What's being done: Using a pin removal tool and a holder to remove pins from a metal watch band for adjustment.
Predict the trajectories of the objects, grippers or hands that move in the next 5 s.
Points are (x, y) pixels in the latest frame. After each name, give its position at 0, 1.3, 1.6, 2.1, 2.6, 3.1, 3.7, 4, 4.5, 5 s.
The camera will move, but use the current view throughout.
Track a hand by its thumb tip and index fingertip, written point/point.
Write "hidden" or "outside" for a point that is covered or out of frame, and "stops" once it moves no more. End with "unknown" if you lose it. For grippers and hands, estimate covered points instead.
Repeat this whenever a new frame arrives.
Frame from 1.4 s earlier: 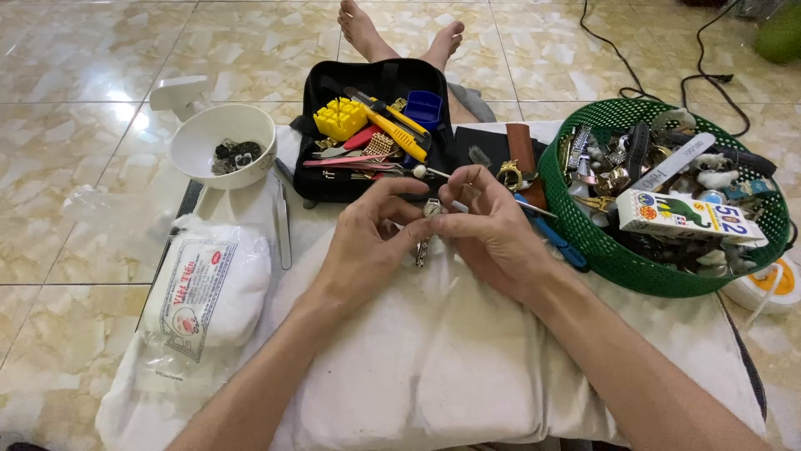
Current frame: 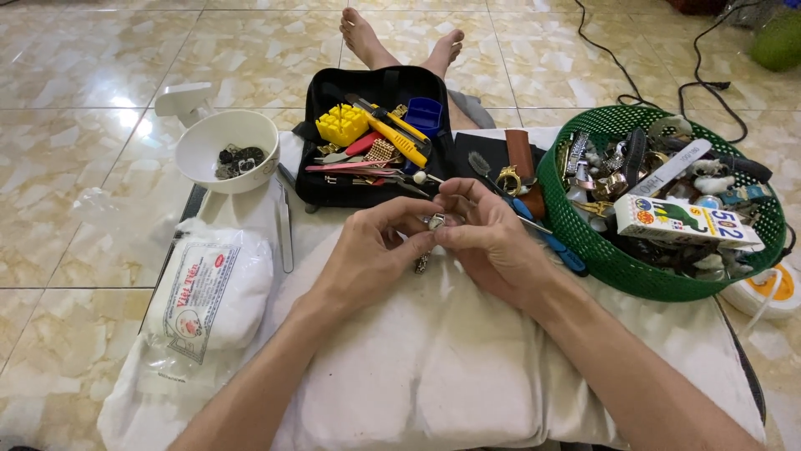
silver metal-band wristwatch: (431, 233) (424, 221) (423, 219) (401, 214) (387, 212) (367, 200) (362, 197) (376, 202) (405, 210) (423, 216)
pink tweezers: (347, 165) (347, 165) (347, 165) (347, 165) (347, 165) (345, 163) (393, 171) (432, 201) (439, 237) (473, 254)
left hand: (437, 241)/(443, 212) (429, 219)/(431, 190) (426, 218)/(429, 187) (390, 200)/(402, 179) (406, 220)/(403, 184) (377, 190)/(378, 183) (360, 181)/(360, 168) (376, 182)/(379, 174) (412, 200)/(410, 195) (421, 207)/(422, 212)
right hand: (430, 242)/(440, 183) (438, 215)/(435, 202) (439, 209)/(434, 203) (451, 209)/(443, 204) (449, 220)/(448, 216) (387, 173)/(383, 151) (433, 176)/(424, 162) (473, 174)/(479, 168) (442, 193)/(442, 186) (447, 188)/(446, 183)

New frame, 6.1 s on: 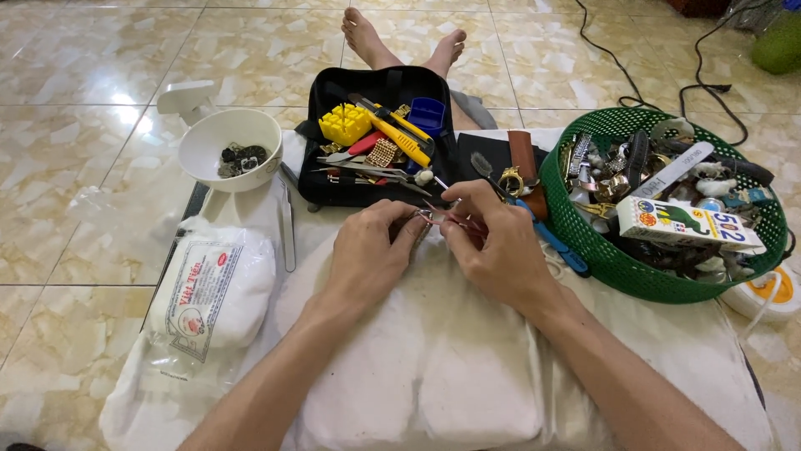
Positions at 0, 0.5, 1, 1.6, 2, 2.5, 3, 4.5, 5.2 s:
pink tweezers: (458, 222) (460, 223) (461, 224) (461, 224) (464, 223) (450, 220) (440, 212) stops
right hand: (450, 227)/(443, 200) (451, 227)/(444, 198) (451, 231)/(448, 194) (451, 232)/(446, 194) (453, 225)/(450, 195) (443, 222)/(433, 210) (446, 215)/(433, 214) (440, 215)/(433, 220) (439, 214)/(434, 224)

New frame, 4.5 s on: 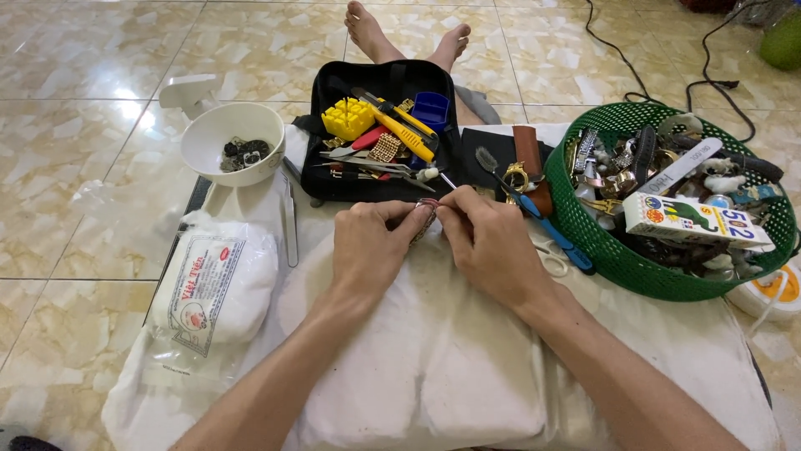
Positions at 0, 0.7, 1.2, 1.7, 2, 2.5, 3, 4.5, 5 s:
pink tweezers: (439, 205) (437, 206) (437, 197) (437, 201) (437, 205) (437, 190) (462, 199) (447, 192) (447, 195)
left hand: (424, 209)/(422, 207) (425, 212)/(425, 205) (430, 220)/(432, 214) (426, 209)/(426, 207) (427, 211)/(427, 208) (429, 215)/(425, 213) (422, 201)/(426, 190) (409, 188)/(416, 175) (410, 186)/(419, 174)
right hand: (443, 208)/(436, 212) (442, 206)/(437, 216) (444, 200)/(437, 210) (439, 206)/(436, 208) (438, 204)/(436, 213) (445, 198)/(442, 196) (440, 204)/(441, 196) (442, 211)/(436, 209) (443, 211)/(437, 214)

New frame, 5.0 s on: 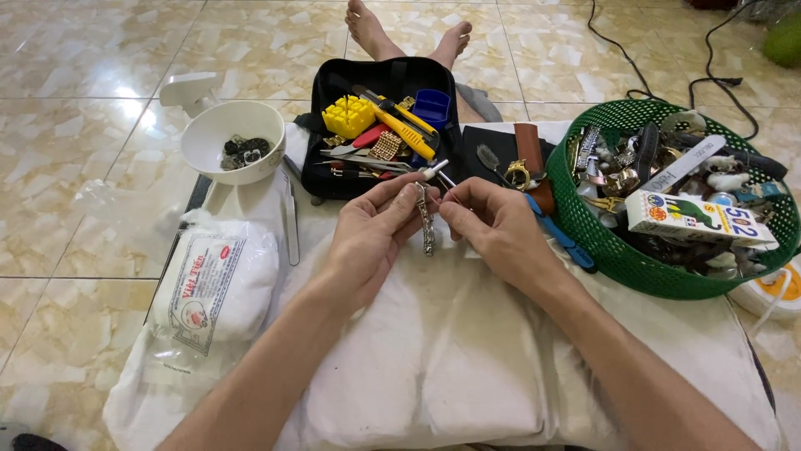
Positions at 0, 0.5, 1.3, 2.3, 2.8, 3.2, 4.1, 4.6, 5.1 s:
pink tweezers: (448, 194) (448, 193) (446, 197) (445, 198) (448, 192) (465, 199) hidden hidden (445, 227)
left hand: (411, 185)/(420, 172) (411, 184)/(420, 170) (412, 189)/(417, 178) (413, 190)/(416, 179) (410, 188)/(415, 179) (411, 184)/(411, 179) (433, 200)/(434, 186) (435, 197)/(436, 186) (428, 197)/(432, 188)
right hand: (445, 209)/(438, 212) (442, 205)/(436, 211) (435, 210)/(431, 218) (438, 211)/(433, 219) (436, 210)/(432, 214) (454, 209)/(452, 193) (425, 222)/(449, 164) (439, 210)/(468, 155) (458, 184)/(477, 151)

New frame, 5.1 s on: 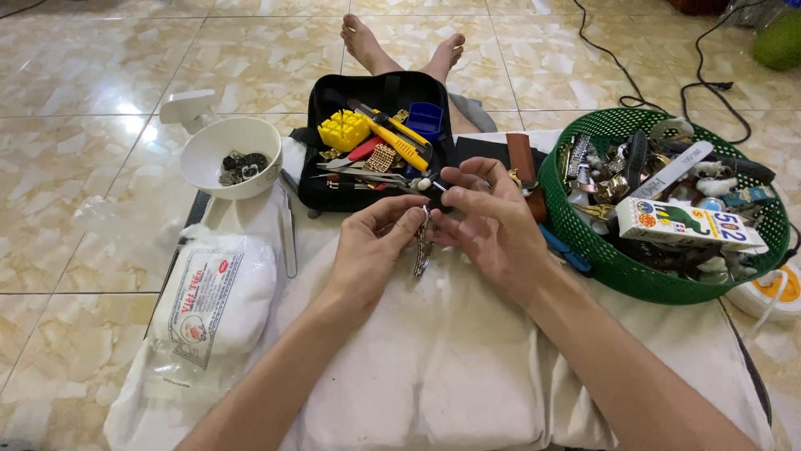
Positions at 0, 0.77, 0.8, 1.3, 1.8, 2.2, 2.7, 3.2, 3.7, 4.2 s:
silver metal-band wristwatch: (422, 238) (422, 238) (422, 237) (421, 234) (421, 236) (422, 238) (423, 240) (423, 240) (422, 238) (426, 205)
right hand: (449, 197)/(468, 164) (465, 176)/(467, 169) (465, 175)/(466, 169) (468, 171)/(467, 171) (468, 171)/(467, 172) (469, 173)/(465, 173) (468, 173)/(463, 170) (430, 210)/(448, 178) (427, 233)/(440, 184) (439, 204)/(437, 186)

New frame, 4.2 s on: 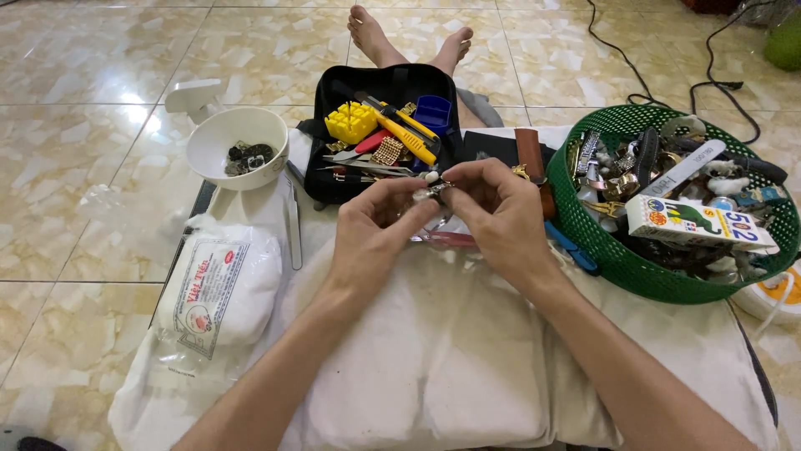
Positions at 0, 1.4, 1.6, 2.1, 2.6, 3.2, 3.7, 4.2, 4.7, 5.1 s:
silver metal-band wristwatch: (433, 197) (416, 205) (409, 208) (410, 227) (402, 231) (402, 231) (402, 231) (444, 219) (472, 201) (477, 200)
pink tweezers: (448, 238) (469, 210) (479, 184) (464, 182) stops
yellow watch band holder block: (350, 123) (350, 123) (350, 123) (350, 123) (355, 114) (354, 106) (404, 225) (403, 257) (406, 251) (407, 260)
left hand: (438, 209)/(425, 186) (393, 186)/(400, 184) (383, 183)/(392, 184) (407, 189)/(403, 201) (354, 130)/(341, 112) (359, 125)/(334, 91) (408, 252)/(412, 201) (392, 297)/(411, 238) (400, 288)/(414, 235) (459, 230)/(462, 161)
right hand: (445, 196)/(444, 178) (467, 215)/(460, 198) (488, 201)/(481, 188) (429, 254)/(422, 244) (429, 263)/(427, 246) (431, 259)/(415, 225) (430, 245)/(424, 227) (455, 210)/(451, 207) (487, 188)/(487, 173) (492, 190)/(490, 176)

